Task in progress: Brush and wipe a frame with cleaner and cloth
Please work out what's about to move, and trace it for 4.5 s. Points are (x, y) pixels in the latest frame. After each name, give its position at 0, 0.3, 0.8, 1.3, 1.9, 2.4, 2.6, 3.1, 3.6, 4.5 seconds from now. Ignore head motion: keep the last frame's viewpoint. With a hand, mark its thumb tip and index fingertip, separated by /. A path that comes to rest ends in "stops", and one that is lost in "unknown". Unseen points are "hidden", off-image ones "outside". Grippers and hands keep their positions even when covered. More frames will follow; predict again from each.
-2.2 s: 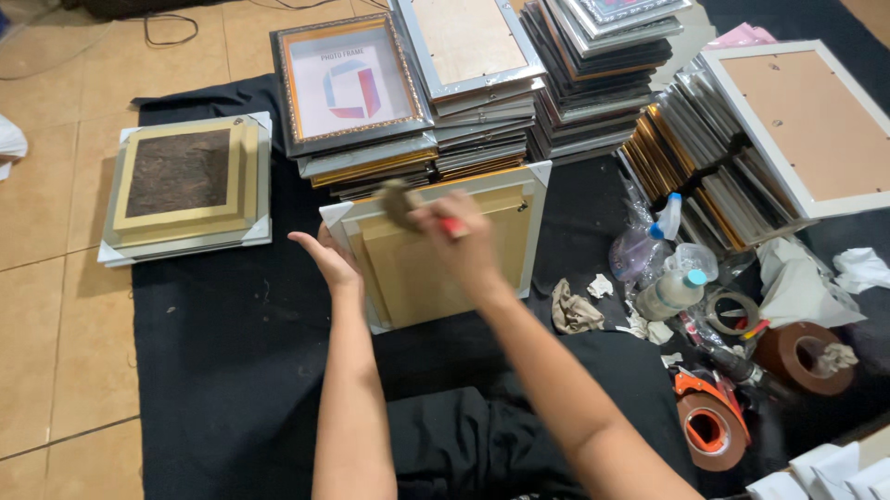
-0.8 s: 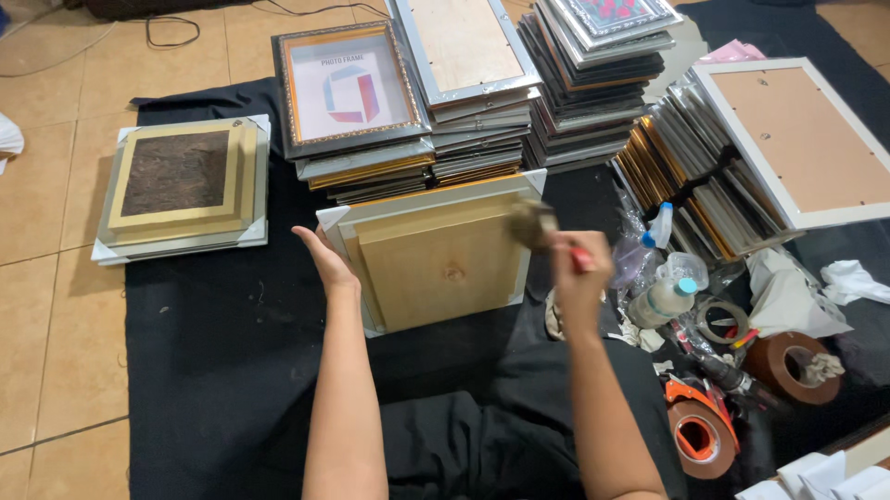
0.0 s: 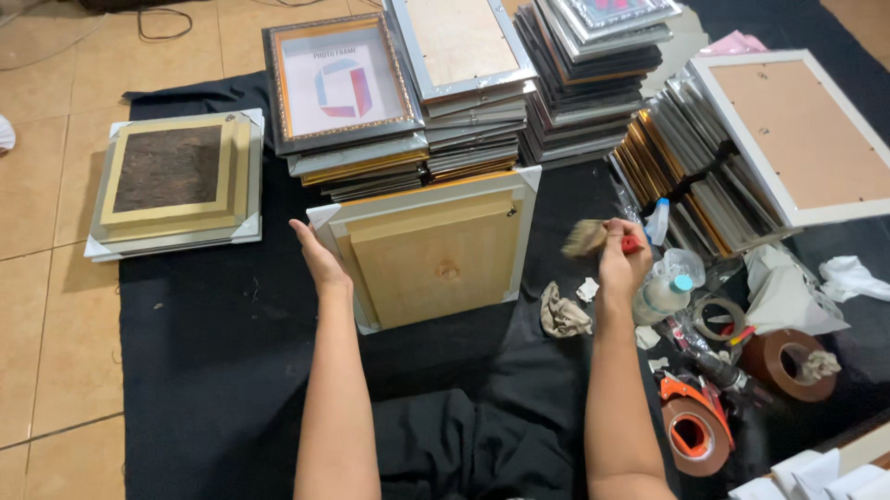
gold calligraphy picture frame: (432, 254) (434, 254) (454, 216) (456, 255) (439, 252) (441, 248) (441, 247) (434, 246) stops
paintbrush with red-tipped handle: (602, 239) (585, 210) (554, 158) (485, 161) (430, 175) (534, 215) (551, 229) (410, 271) (414, 280) (404, 316)
left hand: (298, 220)/(327, 205) (308, 214)/(331, 208) (300, 254)/(293, 259) (358, 314)/(360, 309) (325, 213)/(343, 206) (323, 208)/(344, 203) (322, 206)/(346, 203) (317, 203)/(340, 196) (318, 200)/(333, 192) (324, 194)/(330, 188)
right hand: (613, 217)/(607, 222) (523, 229)/(522, 223) (521, 169)/(523, 154) (434, 204)/(433, 190) (403, 207)/(402, 191) (537, 214)/(538, 217) (559, 227)/(555, 236) (414, 294)/(416, 289) (414, 309)/(410, 308) (403, 344)/(402, 339)

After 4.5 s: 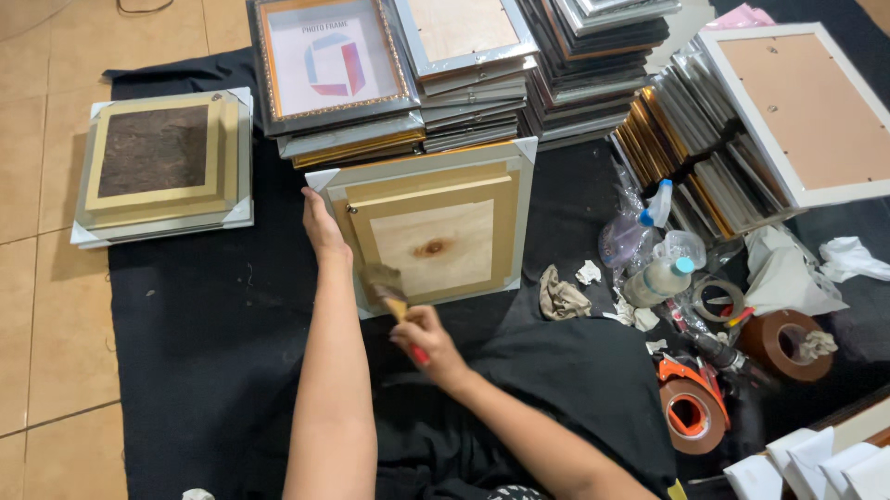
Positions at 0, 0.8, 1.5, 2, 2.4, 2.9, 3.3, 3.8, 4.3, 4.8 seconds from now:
gold calligraphy picture frame: (426, 231) (426, 234) (429, 234) (424, 232) (426, 235) (428, 238) (420, 234) (425, 243) (440, 273) (451, 259)
paintbrush with red-tipped handle: (395, 308) (470, 279) (563, 267) (483, 310) (553, 319) (616, 218) (618, 237) (598, 293) stops
left hand: (306, 182)/(313, 176) (304, 188)/(311, 181) (305, 195)/(315, 188) (306, 192)/(312, 184) (309, 193)/(316, 183) (307, 197)/(313, 187) (306, 198)/(311, 188) (304, 215)/(314, 202) (316, 260)/(353, 272) (361, 280)/(361, 278)
right hand: (395, 337)/(394, 331) (470, 300)/(465, 292) (516, 291)/(515, 285) (470, 333)/(468, 330) (525, 326)/(524, 324) (593, 231)/(588, 231) (584, 252)/(588, 253) (564, 244)/(554, 229) (580, 208)/(540, 220) (558, 239)/(540, 218)

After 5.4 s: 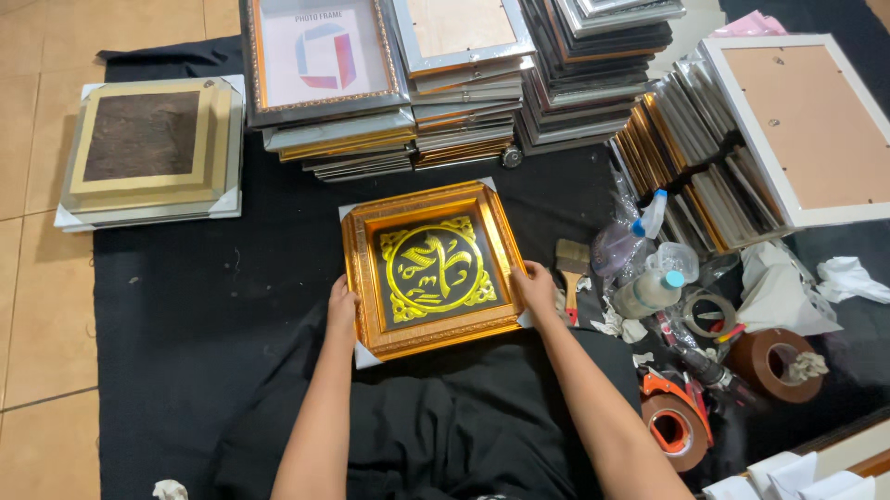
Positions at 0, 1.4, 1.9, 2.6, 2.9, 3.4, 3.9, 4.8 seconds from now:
gold calligraphy picture frame: (435, 269) (422, 253) (424, 253) (433, 254) stops
purple spray bottle: (623, 243) (623, 243) (623, 243) (623, 243) (623, 243) (589, 233) (488, 294) (601, 204)
left hand: (361, 299)/(347, 274) (314, 317)/(300, 328) (369, 291)/(345, 271) (367, 299)/(340, 287) (370, 303)/(343, 289) (349, 299)/(336, 300) (365, 298)/(350, 292) (375, 305)/(351, 288)
right hand: (509, 267)/(520, 261) (539, 282)/(539, 280) (502, 289)/(504, 284) (476, 309)/(484, 313) (606, 223)/(627, 220) (583, 190)/(607, 191) (452, 266)/(466, 261) (600, 174)/(628, 170)

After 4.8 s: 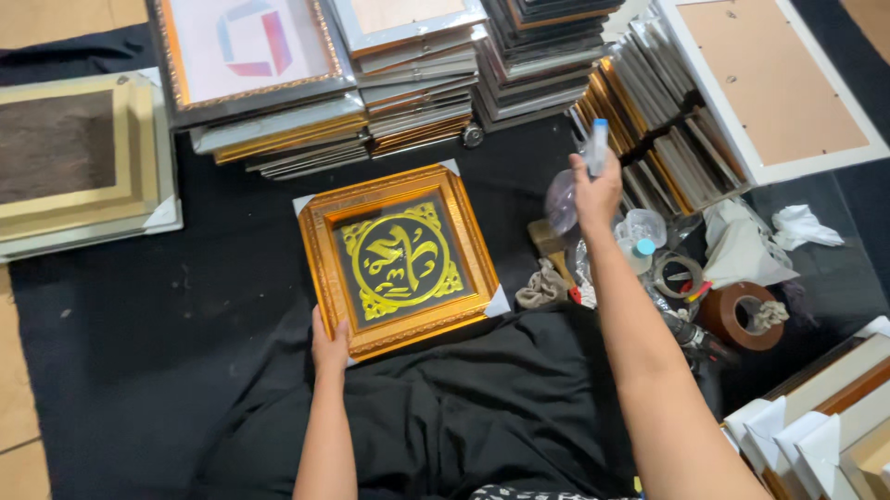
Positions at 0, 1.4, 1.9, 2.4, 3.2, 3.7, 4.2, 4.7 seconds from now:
purple spray bottle: (574, 189) (610, 202) stops
gray-beige wiping cloth: (541, 286) (559, 245) (509, 278) (449, 295) (387, 244) (350, 281) (353, 301) (410, 265)
left hand: (344, 316)/(316, 301) (391, 303)/(379, 284) (499, 293)/(499, 279) (429, 281)/(431, 274) (317, 285)/(306, 280) (315, 287)/(312, 281) stops
right hand: (571, 157)/(599, 150) (595, 228)/(587, 210) (551, 254)/(535, 242) (457, 275)/(439, 278) (384, 267)/(382, 254) (350, 292)/(344, 287) (351, 310)/(348, 308) (409, 278)/(407, 278)

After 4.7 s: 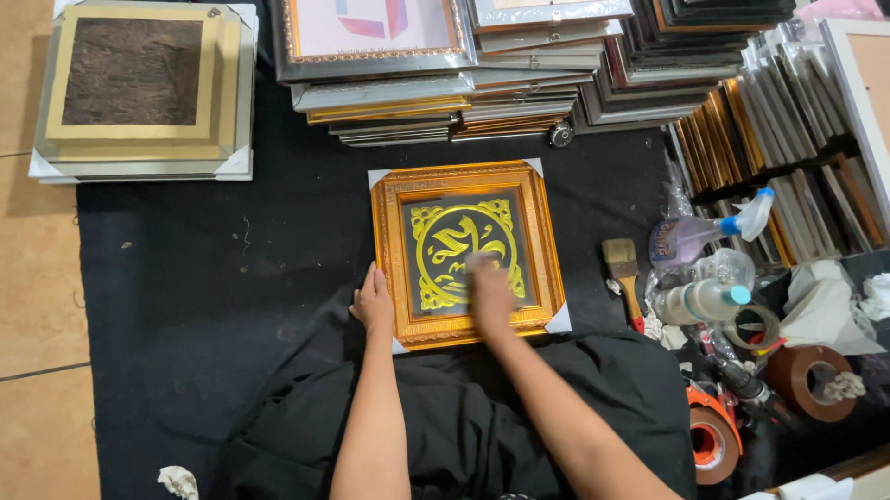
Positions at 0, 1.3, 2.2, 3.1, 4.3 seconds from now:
gray-beige wiping cloth: (480, 262) (419, 307) (428, 310) (473, 310) (537, 308)
left hand: (378, 268)/(375, 260) (377, 269)/(382, 275) (376, 270)/(383, 280) stops
right hand: (479, 277)/(477, 277) (427, 321)/(418, 316) (430, 329)/(414, 321) (418, 327)/(416, 325) (480, 314)/(481, 314)

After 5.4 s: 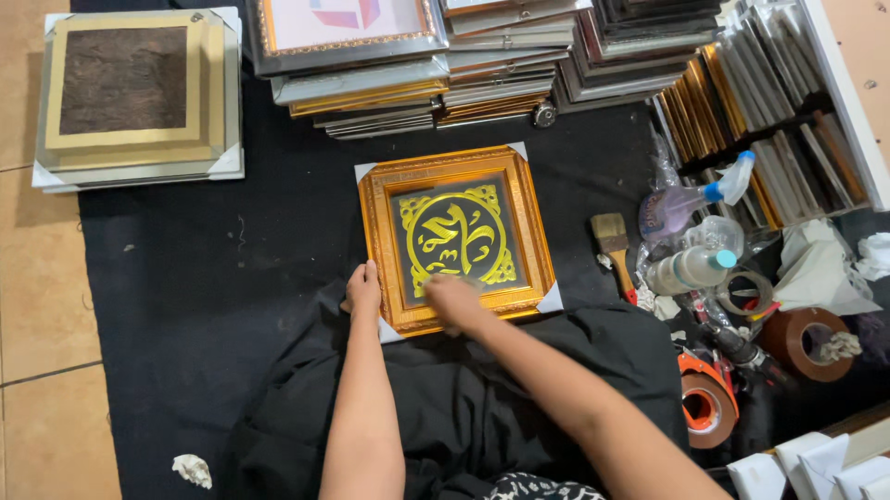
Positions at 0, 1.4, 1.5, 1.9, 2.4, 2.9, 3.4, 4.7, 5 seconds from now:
gray-beige wiping cloth: (466, 285) (560, 286) (556, 271) (550, 240) (539, 240) (506, 199) (502, 191) (407, 265) (397, 187)
left hand: (370, 259)/(378, 271) (376, 247)/(360, 228) (378, 247)/(360, 226) (379, 246)/(360, 222) stops
right hand: (430, 302)/(432, 298) (525, 269)/(526, 268) (522, 248)/(523, 248) (515, 212)/(514, 209) (509, 202)/(507, 194) (494, 203)/(494, 198) (492, 202)/(487, 194) (401, 259)/(404, 253) (390, 199)/(393, 192)

